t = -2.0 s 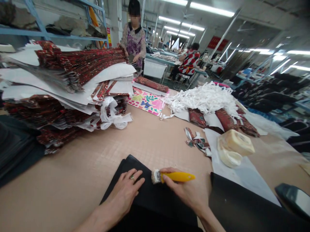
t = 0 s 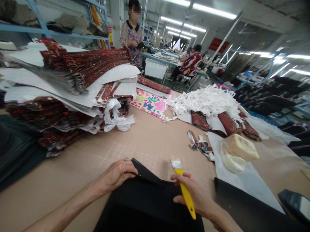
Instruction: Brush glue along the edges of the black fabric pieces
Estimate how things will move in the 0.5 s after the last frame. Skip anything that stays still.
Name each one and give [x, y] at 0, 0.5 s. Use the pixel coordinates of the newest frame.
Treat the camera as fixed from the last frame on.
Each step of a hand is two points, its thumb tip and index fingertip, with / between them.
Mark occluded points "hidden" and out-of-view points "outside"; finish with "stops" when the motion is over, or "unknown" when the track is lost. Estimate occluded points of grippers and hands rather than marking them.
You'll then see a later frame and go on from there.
yellow-handled glue brush: [184, 188] [219, 201]
stack of black fabric pieces: [148, 203] [155, 215]
left hand: [134, 174]/[138, 178] [139, 173]/[144, 162]
right hand: [174, 200]/[170, 181] [203, 198]/[201, 185]

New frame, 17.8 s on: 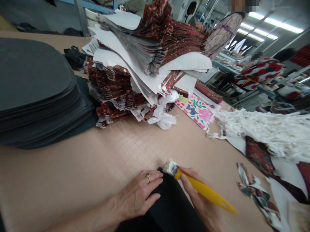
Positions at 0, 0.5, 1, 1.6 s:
yellow-handled glue brush: [198, 186] [225, 220] outside outside
left hand: [157, 195]/[166, 182] [157, 193]/[166, 182] [160, 190]/[168, 182] [169, 196]/[174, 195]
right hand: [184, 178]/[180, 173] [201, 205]/[197, 197] unknown

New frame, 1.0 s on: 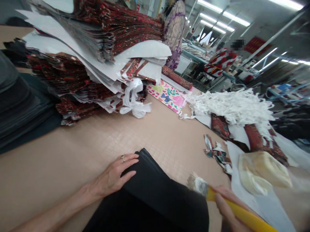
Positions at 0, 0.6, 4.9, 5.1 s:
yellow-handled glue brush: [206, 191] [234, 209] [186, 179] [179, 171]
left hand: [134, 170]/[140, 162] [141, 172]/[146, 171] [131, 176]/[141, 162] [132, 173]/[142, 162]

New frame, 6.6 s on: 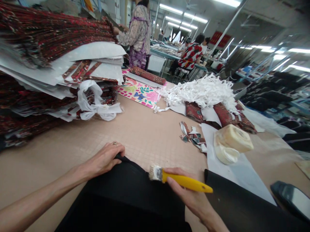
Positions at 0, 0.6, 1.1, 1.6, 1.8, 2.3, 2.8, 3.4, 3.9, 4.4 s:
yellow-handled glue brush: [181, 180] [202, 182] [191, 199] [148, 166] [133, 154] [124, 154] [150, 163] [188, 176] [181, 181] [196, 179]
stack of black fabric pieces: [128, 200] [133, 198] [136, 198] [134, 195] stops
left hand: [120, 160]/[122, 158] [117, 159]/[119, 159] [83, 201]/[90, 201] [102, 183]/[113, 171] [97, 186]/[109, 165] [98, 187]/[107, 163] [98, 185]/[108, 162] [111, 182]/[121, 175] [116, 182]/[129, 173] [108, 177]/[119, 171]
right hand: [169, 178]/[164, 173] [189, 177]/[185, 165] [178, 225]/[175, 209] unknown

